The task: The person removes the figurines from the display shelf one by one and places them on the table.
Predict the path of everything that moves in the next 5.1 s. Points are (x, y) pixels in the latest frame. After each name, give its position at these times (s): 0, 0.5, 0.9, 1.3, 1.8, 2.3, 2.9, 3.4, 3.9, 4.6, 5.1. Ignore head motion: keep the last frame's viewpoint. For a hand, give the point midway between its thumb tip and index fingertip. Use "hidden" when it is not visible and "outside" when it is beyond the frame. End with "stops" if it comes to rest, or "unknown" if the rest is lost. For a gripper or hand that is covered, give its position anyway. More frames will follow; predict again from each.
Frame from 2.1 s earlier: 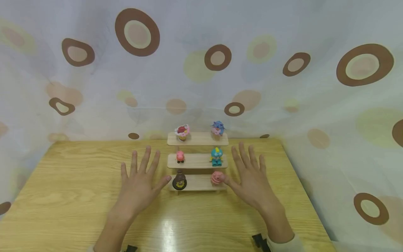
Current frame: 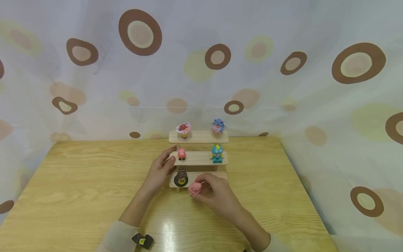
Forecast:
pink round cupcake figurine: (195, 188) (171, 203) (167, 206) stops
dark brown figurine on round base: (181, 178) (181, 178) (181, 178) (181, 178) (181, 178) (181, 178) (186, 186) (185, 200) (183, 207) stops
right hand: (198, 187) (175, 202) (172, 205) (175, 201) (186, 173) (184, 172) (189, 181) (187, 195) (186, 203) (190, 192) (214, 162)

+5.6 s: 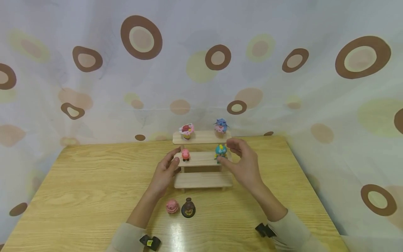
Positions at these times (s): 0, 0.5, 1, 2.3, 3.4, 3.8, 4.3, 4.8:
teal monster figurine with yellow horn: (221, 153) (220, 153) (217, 155) (205, 196) (206, 205) stops
right hand: (226, 150) (222, 150) (220, 153) (207, 193) (211, 197) (208, 169) (191, 154) (187, 152)

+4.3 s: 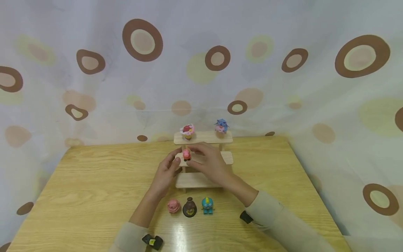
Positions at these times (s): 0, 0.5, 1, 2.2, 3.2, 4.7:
small pink pig figurine: (187, 155) (186, 154) (194, 155) (223, 175) (225, 200) (225, 204)
right hand: (192, 154) (188, 152) (196, 154) (224, 174) (226, 197) (233, 170)

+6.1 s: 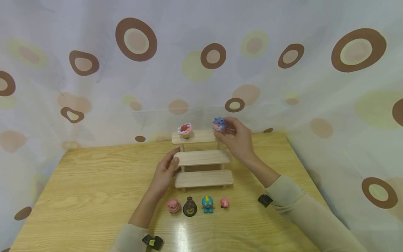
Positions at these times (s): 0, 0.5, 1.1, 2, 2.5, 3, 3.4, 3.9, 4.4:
blue Stitch cupcake figurine: (219, 125) (223, 126) (240, 147) (247, 192) (243, 202) stops
right hand: (223, 127) (225, 129) (240, 148) (246, 192) (243, 200) (240, 186) (223, 149) (197, 130) (189, 127)

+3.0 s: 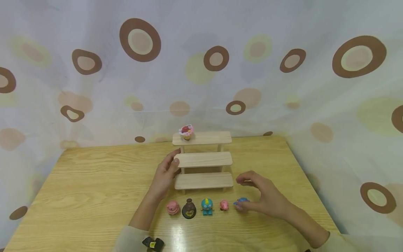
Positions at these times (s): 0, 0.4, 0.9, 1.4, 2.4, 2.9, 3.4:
white and red cupcake figurine: (186, 132) (186, 132) (186, 132) (186, 131) (218, 141) (244, 162) (262, 190)
right hand: (240, 188) (224, 151) (198, 132) (190, 128) (219, 140) (244, 161) (260, 183)

